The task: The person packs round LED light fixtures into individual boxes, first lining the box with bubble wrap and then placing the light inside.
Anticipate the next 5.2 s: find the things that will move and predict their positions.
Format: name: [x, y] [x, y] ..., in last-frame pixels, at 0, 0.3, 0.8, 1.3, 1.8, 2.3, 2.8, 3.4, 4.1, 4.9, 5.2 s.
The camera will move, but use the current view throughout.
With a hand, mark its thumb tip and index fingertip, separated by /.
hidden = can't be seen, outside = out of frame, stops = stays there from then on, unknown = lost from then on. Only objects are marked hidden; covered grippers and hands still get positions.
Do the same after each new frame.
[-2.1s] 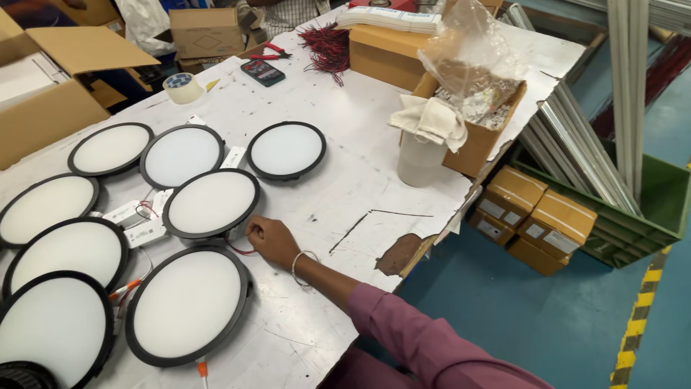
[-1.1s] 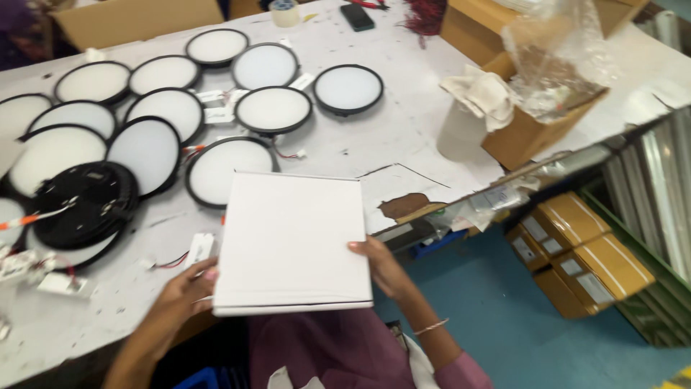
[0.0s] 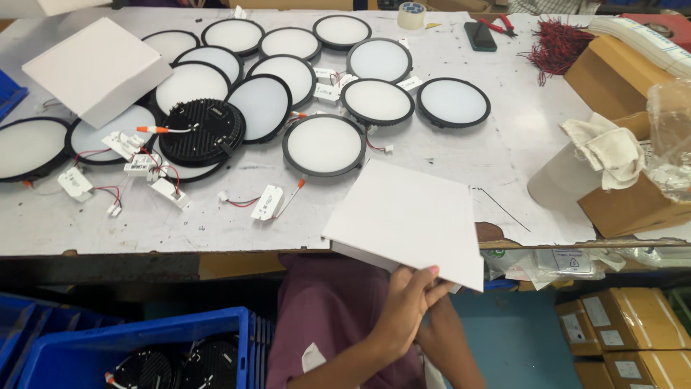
white cardboard box: [406, 225] [418, 215] [403, 204] [427, 170] [440, 168] stops
clear plastic wrap bag: hidden [401, 244] [401, 244] [446, 210] [374, 263] [320, 235] [299, 238] [166, 262] [177, 169] [232, 201] [223, 196]
round black-rimmed LED light: [324, 146] [324, 146] [324, 146] [324, 146] [324, 146] [324, 146] [324, 146] [331, 144] [336, 206] [310, 262] [289, 285]
left hand: [434, 266]/[441, 269] [434, 200]/[437, 190] [424, 185]/[414, 160] [434, 187]/[442, 181] [333, 210]/[345, 202] [321, 286]/[324, 265] [246, 286]/[247, 287] [91, 331]/[87, 313] [102, 188]/[99, 168] [285, 242]/[288, 224] [312, 260]/[317, 225]
right hand: [413, 310]/[427, 281] [431, 274]/[436, 284] [440, 306]/[450, 289] [464, 256]/[470, 251] [418, 257]/[422, 235] [342, 250]/[354, 231] [333, 262]/[337, 246] [319, 169]/[317, 167] [367, 240]/[347, 216] [361, 248]/[335, 250] [350, 254]/[333, 273]

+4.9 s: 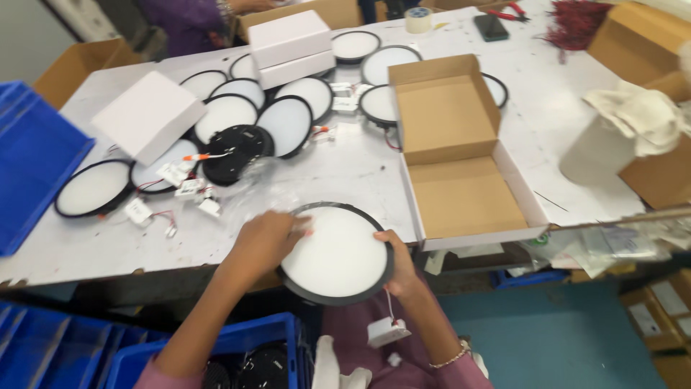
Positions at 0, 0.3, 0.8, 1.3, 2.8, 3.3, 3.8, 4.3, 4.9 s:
clear plastic wrap bag: [259, 200] [253, 195] [233, 203] [221, 211] [336, 264] [331, 265] [299, 222] [346, 205] [466, 107]
round black-rimmed LED light: [335, 254] [319, 275] [321, 277] [323, 267] [322, 237] [314, 229] [288, 216] [354, 209] [471, 110]
left hand: [308, 231]/[309, 216] [333, 244]/[334, 213] [336, 247]/[336, 212] [338, 246]/[339, 216] [400, 339]/[412, 331] [303, 270]/[315, 259] [309, 259]/[302, 242] [361, 301]/[346, 265] [436, 251]/[460, 272]
right hand: [379, 235]/[357, 241] [369, 240]/[357, 261] [370, 244]/[358, 255] [375, 243]/[366, 247] [369, 266]/[368, 240] [343, 262]/[351, 243] [391, 241]/[391, 224] [403, 223]/[388, 217] [472, 155]/[490, 138]

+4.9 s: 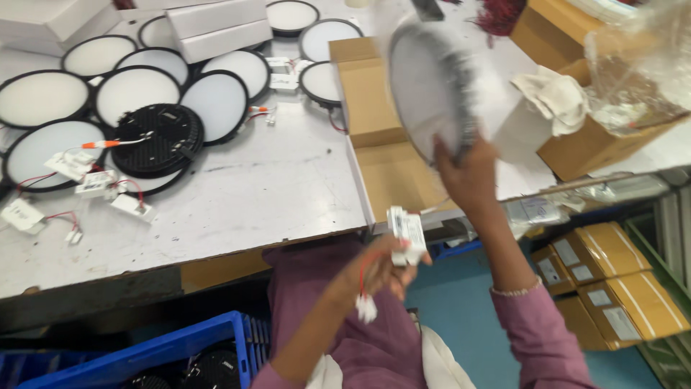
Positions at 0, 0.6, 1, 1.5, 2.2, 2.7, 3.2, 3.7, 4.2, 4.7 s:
white cardboard box: [383, 140] [383, 140] [383, 140] [383, 140] [407, 129] [330, 154] [319, 151] [324, 156] [322, 142] [329, 190]
clear plastic wrap bag: [430, 92] [404, 154] [408, 156] [408, 155] [329, 194] [329, 194] [329, 194] [329, 194] [329, 194] hidden
round black-rimmed LED light: [432, 95] [403, 157] [404, 159] [409, 161] [400, 171] [341, 195] [325, 193] [326, 199] [325, 195] hidden
left hand: [402, 243]/[425, 261] [367, 177]/[384, 197] [401, 179]/[377, 155] [390, 172]/[383, 164] [363, 200]/[356, 164] [329, 249]/[323, 219] [331, 243]/[326, 239] [317, 230]/[320, 227] [268, 111]/[237, 89] [260, 249]/[283, 196]
right hand: [433, 142]/[450, 124] [404, 193]/[406, 150] [451, 143]/[466, 130] [409, 180]/[407, 155] [425, 203]/[416, 186] [360, 230]/[353, 217] [354, 235]/[343, 236] [366, 143]/[370, 136] [355, 106]/[359, 77] [412, 214]/[375, 176]

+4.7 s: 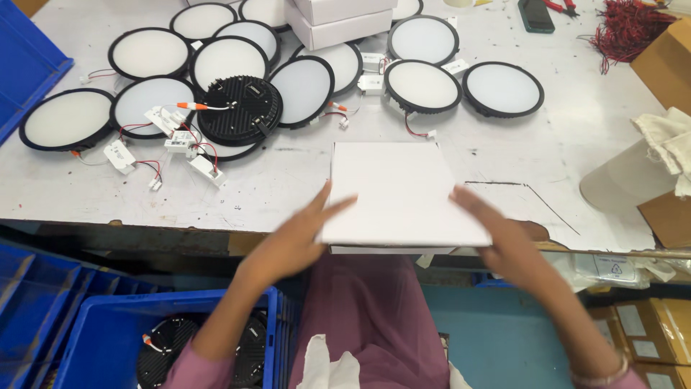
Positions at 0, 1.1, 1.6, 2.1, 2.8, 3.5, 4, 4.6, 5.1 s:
white cardboard box: [399, 197] [398, 207] [389, 209] [387, 215] [403, 147] [396, 138] [394, 149] [386, 160] [411, 216]
left hand: [319, 239]/[354, 193] [330, 250]/[354, 213] [313, 265]/[341, 222] [323, 270]/[341, 230] [332, 133]/[316, 124] [330, 90]/[313, 107] [329, 118]/[308, 132] [350, 151]/[339, 118] [344, 235]/[336, 206]
right hand: [481, 242]/[453, 194] [340, 257]/[341, 238] [352, 267]/[352, 245] [431, 289]/[431, 242] [491, 115]/[492, 134] [477, 106]/[487, 124] [476, 112]/[489, 132] [464, 140]/[464, 110] [524, 234]/[509, 211]

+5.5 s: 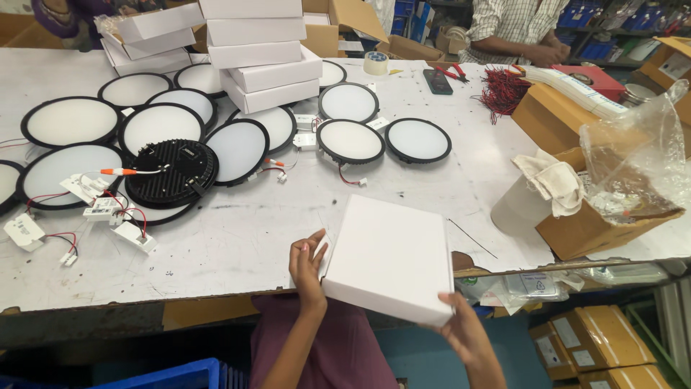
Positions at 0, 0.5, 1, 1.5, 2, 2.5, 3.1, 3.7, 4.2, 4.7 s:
white cardboard box: [390, 259] [469, 245] [459, 223] stops
white cardboard box: [250, 8] [250, 8] [250, 8] [250, 8] [250, 8] [240, 5] [98, 72] [58, 94] [82, 94] [142, 91]
white cardboard box: [256, 31] [256, 31] [256, 31] [256, 31] [256, 31] [253, 20] [118, 117] [89, 134] [94, 134] [111, 129]
white cardboard box: [256, 54] [256, 54] [256, 54] [256, 54] [256, 54] [258, 42] [130, 148] [108, 170] [110, 177] [113, 176]
left hand: [304, 245]/[315, 244] [295, 232]/[296, 232] [218, 252]/[219, 248] [221, 255]/[221, 252] [223, 255]/[221, 253] [223, 257]/[221, 253] [219, 250]/[218, 250] [209, 254]/[199, 246] [210, 248]/[178, 235] [219, 249]/[199, 240]
right hand: [443, 294]/[433, 288] [462, 287]/[452, 283] [470, 257]/[457, 295] [306, 180]/[316, 160] [217, 58]/[204, 35] [214, 51]/[202, 33] [198, 149]/[187, 136] [145, 130]/[137, 76] [153, 147]/[132, 102] [123, 112]/[122, 106]

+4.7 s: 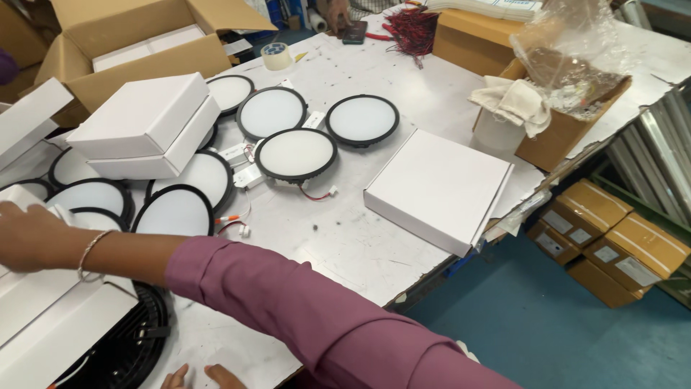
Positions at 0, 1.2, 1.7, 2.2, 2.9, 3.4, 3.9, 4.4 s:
white cardboard box: [27, 221] [283, 315] [347, 314] [358, 322] [395, 388] [348, 325] [345, 327] [372, 362]
left hand: [221, 357]/[193, 362] outside [328, 376]/[327, 342] [338, 381]/[316, 350] outside/[264, 369] [323, 388]/[295, 364] [341, 370]/[317, 355] outside/[257, 374]
right hand: [15, 254]/[9, 247] [377, 280]/[383, 274] [396, 325]/[384, 292] [403, 322]/[394, 295] [440, 332]/[423, 294] [389, 329]/[380, 310] outside/[375, 376] [426, 315]/[405, 307]

